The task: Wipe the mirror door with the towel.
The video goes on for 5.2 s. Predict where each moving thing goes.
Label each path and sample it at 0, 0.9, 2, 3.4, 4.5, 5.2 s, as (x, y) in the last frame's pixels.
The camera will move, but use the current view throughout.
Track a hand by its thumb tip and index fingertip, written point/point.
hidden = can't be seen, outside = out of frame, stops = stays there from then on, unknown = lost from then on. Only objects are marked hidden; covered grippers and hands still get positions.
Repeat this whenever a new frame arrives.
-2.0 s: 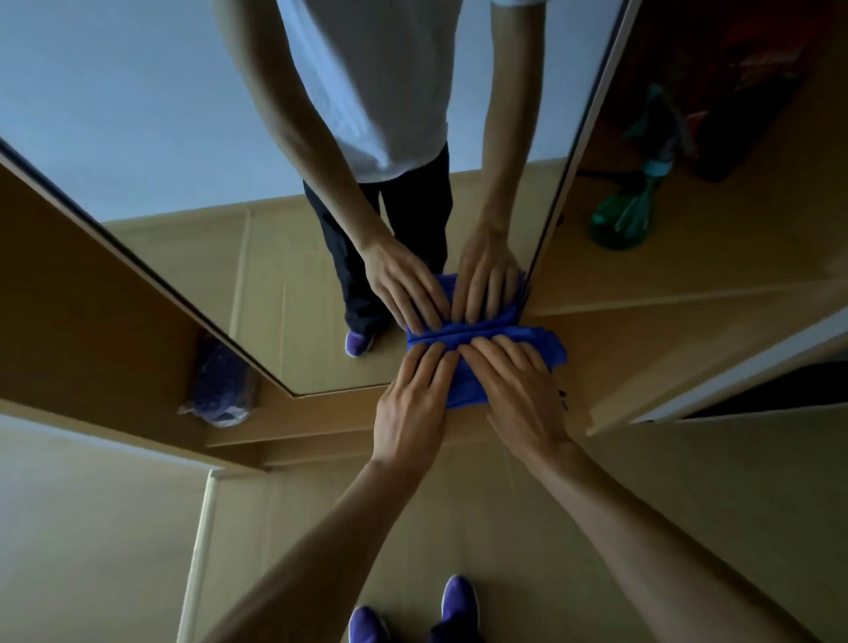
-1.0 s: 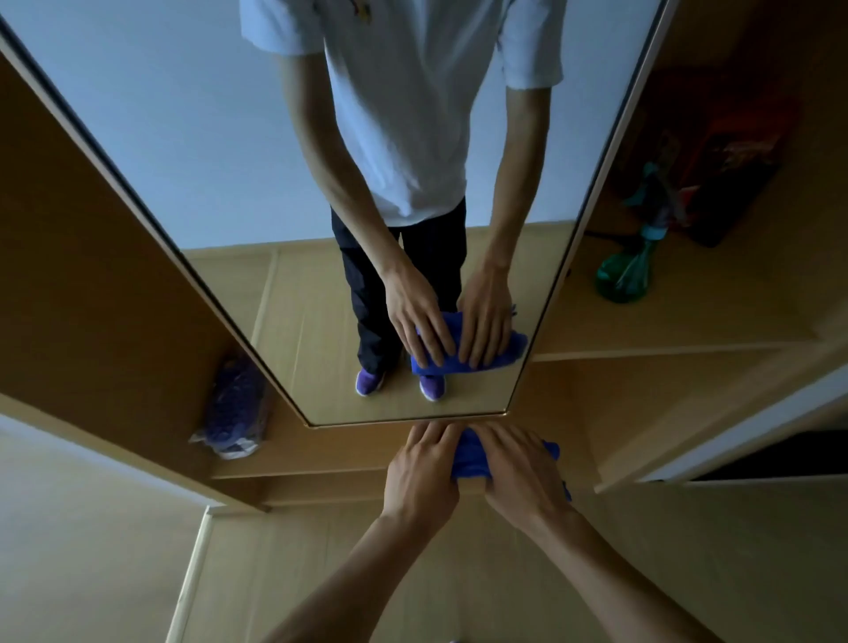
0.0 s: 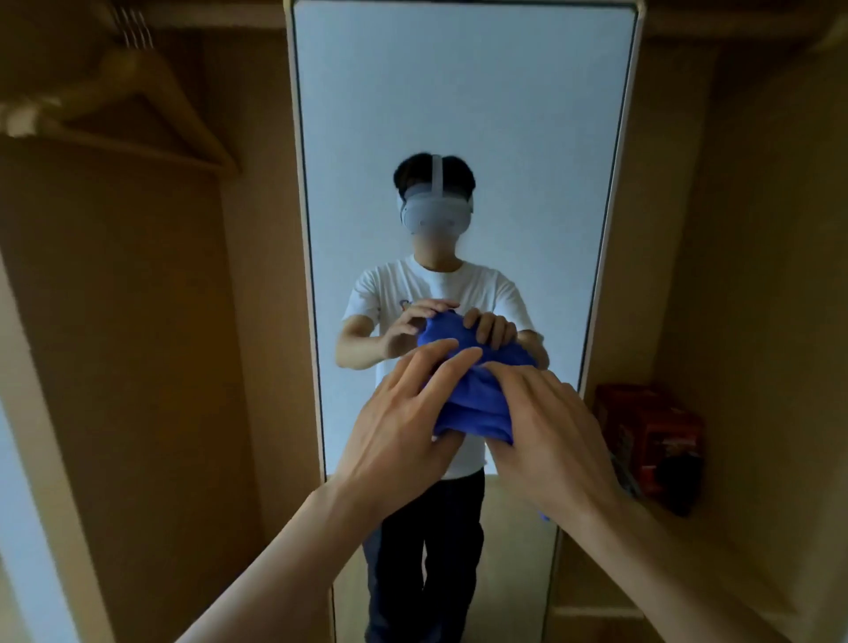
blue towel: (480, 391) (501, 98) outside outside outside outside
framed mirror door: (453, 312) (453, 312) (462, 233) (464, 241) (476, 239) (495, 238)
left hand: (454, 424)/(472, 352) (436, 115)/(440, 5) outside outside outside (290, 44)/outside
right hand: (483, 427)/(485, 374) (501, 104)/(521, 41) outside outside outside outside

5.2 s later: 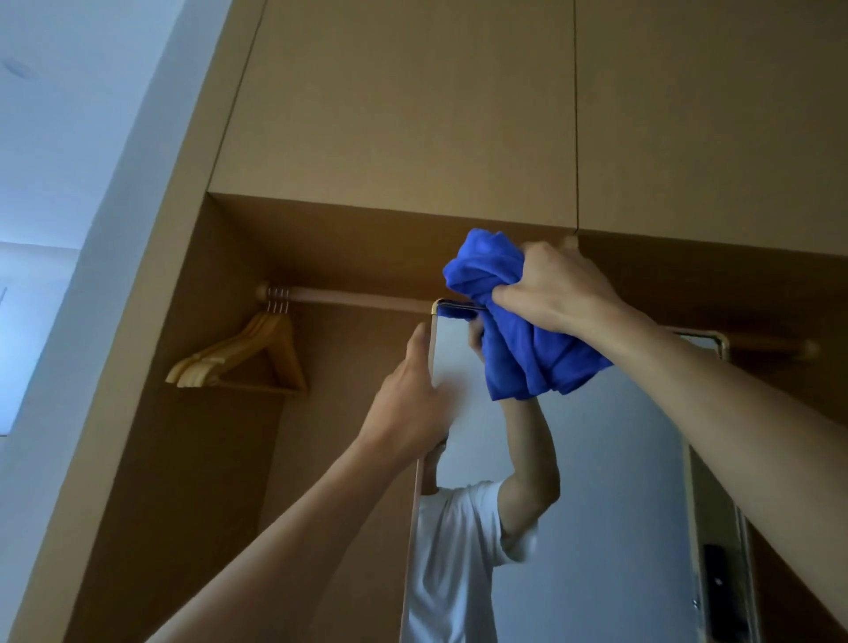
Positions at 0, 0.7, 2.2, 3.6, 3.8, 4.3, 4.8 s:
blue towel: (519, 316) (443, 330) (402, 565) outside outside outside outside
framed mirror door: (580, 510) (572, 559) (586, 631) outside outside outside outside
left hand: (458, 372)/(442, 318) (429, 429)/(434, 413) outside/(426, 640) outside outside outside outside
right hand: (500, 289)/(521, 289) (435, 327)/(416, 290) (421, 572)/(406, 552) outside outside/(390, 634) outside outside

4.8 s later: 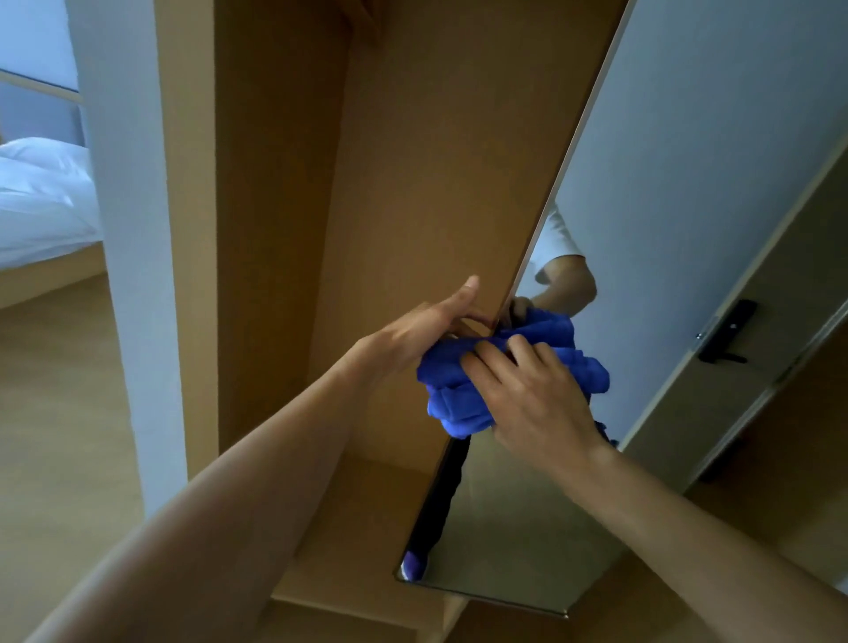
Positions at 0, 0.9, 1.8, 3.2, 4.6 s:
blue towel: (493, 382) (470, 433) (453, 488) (417, 576) (422, 577)
framed mirror door: (662, 298) (617, 324) (583, 364) (511, 434) (504, 470)
left hand: (480, 274)/(499, 326) (440, 315)/(483, 364) (426, 369)/(464, 409) (432, 454)/(449, 458) (438, 473)/(443, 468)
right hand: (503, 391)/(480, 367) (475, 444)/(459, 418) (451, 496)/(441, 471) (416, 581)/(404, 568) (424, 581)/(405, 555)

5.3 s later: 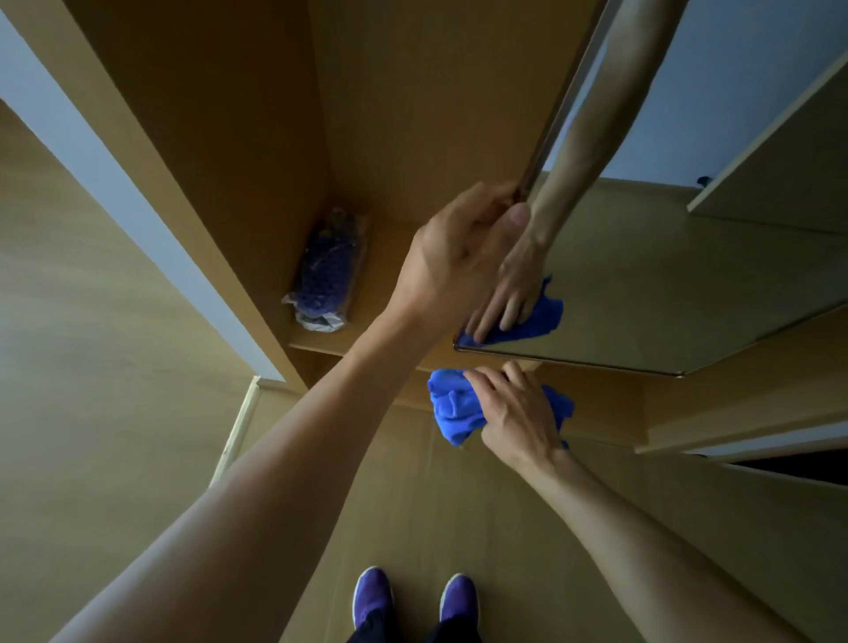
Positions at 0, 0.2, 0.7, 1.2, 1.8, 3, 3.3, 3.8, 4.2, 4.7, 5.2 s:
blue towel: (484, 406) (488, 431) (469, 426) (463, 384) (548, 390) (606, 398) (595, 398) (675, 419) (732, 403) (827, 388) outside
framed mirror door: (676, 179) (683, 182) (670, 189) (641, 215) (627, 203) (623, 192) (626, 189) (641, 160) (669, 103) outside outside
left hand: (515, 206)/(521, 202) (509, 258)/(510, 228) (483, 303)/(489, 280) (466, 305)/(475, 291) (468, 323)/(474, 307) (517, 358)/(461, 305) (526, 362)/(453, 313) (529, 364)/(454, 317) (625, 421)/(605, 364) outside outside
right hand: (502, 421)/(476, 387) (496, 434)/(485, 423) (479, 408)/(466, 410) (472, 364)/(457, 352) (556, 372)/(547, 357) (614, 377)/(600, 366) (604, 379)/(596, 368) (674, 398)/(680, 393) (733, 379)/(744, 369) outside/(823, 340) outside

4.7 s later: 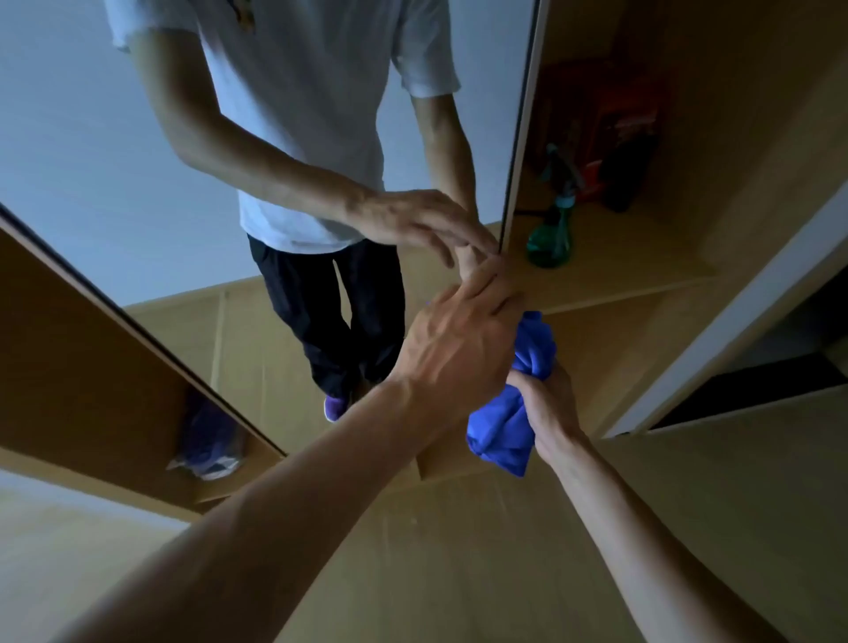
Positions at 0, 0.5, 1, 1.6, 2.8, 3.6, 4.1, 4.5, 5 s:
blue towel: (510, 400) (515, 378) (509, 425) (523, 396) (538, 376) (573, 262) (576, 243) (628, 85) (583, 197)
framed mirror door: (305, 186) (296, 144) (301, 145) (303, 147) (263, 73) outside outside outside outside
left hand: (491, 338)/(508, 310) (498, 319)/(491, 298) (484, 332)/(485, 324) (494, 321)/(498, 300) (560, 141)/(550, 138) outside outside outside outside
right hand: (497, 365)/(508, 361) (503, 347)/(512, 345) (497, 407)/(503, 399) (514, 374)/(510, 371) (524, 339)/(526, 349) (568, 209)/(563, 225) (573, 182)/(564, 202) (639, 4)/(626, 14) (592, 125)/(578, 145)

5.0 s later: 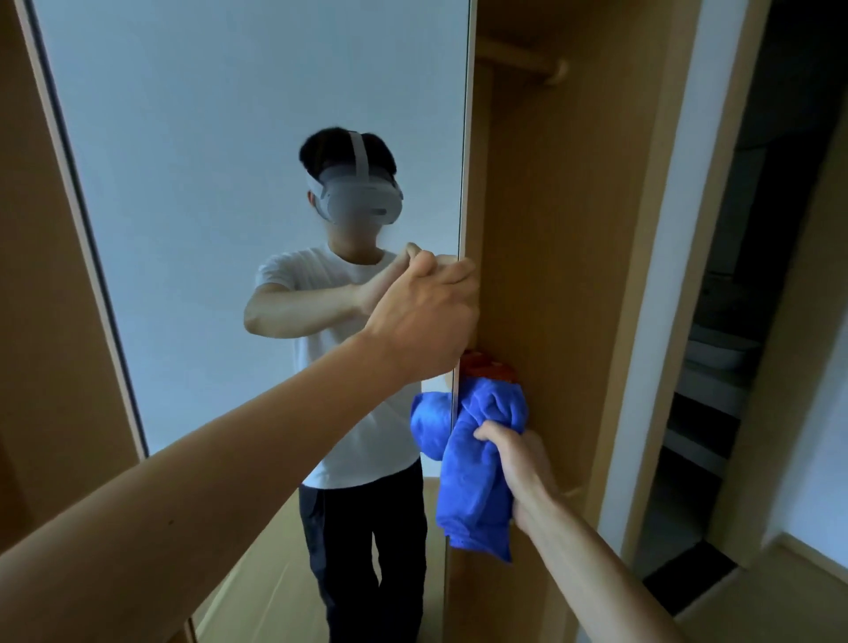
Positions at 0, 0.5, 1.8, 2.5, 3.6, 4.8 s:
blue towel: (480, 464) (486, 356) (479, 321) (485, 191) (495, 62) outside
framed mirror door: (278, 338) (274, 329) (275, 293) (282, 265) (286, 243) (286, 226)
left hand: (450, 322)/(442, 327) (457, 264)/(450, 268) (460, 153)/(442, 159) (450, 65)/(466, 25) outside outside
right hand: (476, 432)/(472, 439) (481, 324)/(483, 330) (472, 294)/(475, 300) (482, 154)/(471, 155) (486, 24)/(481, 31) outside

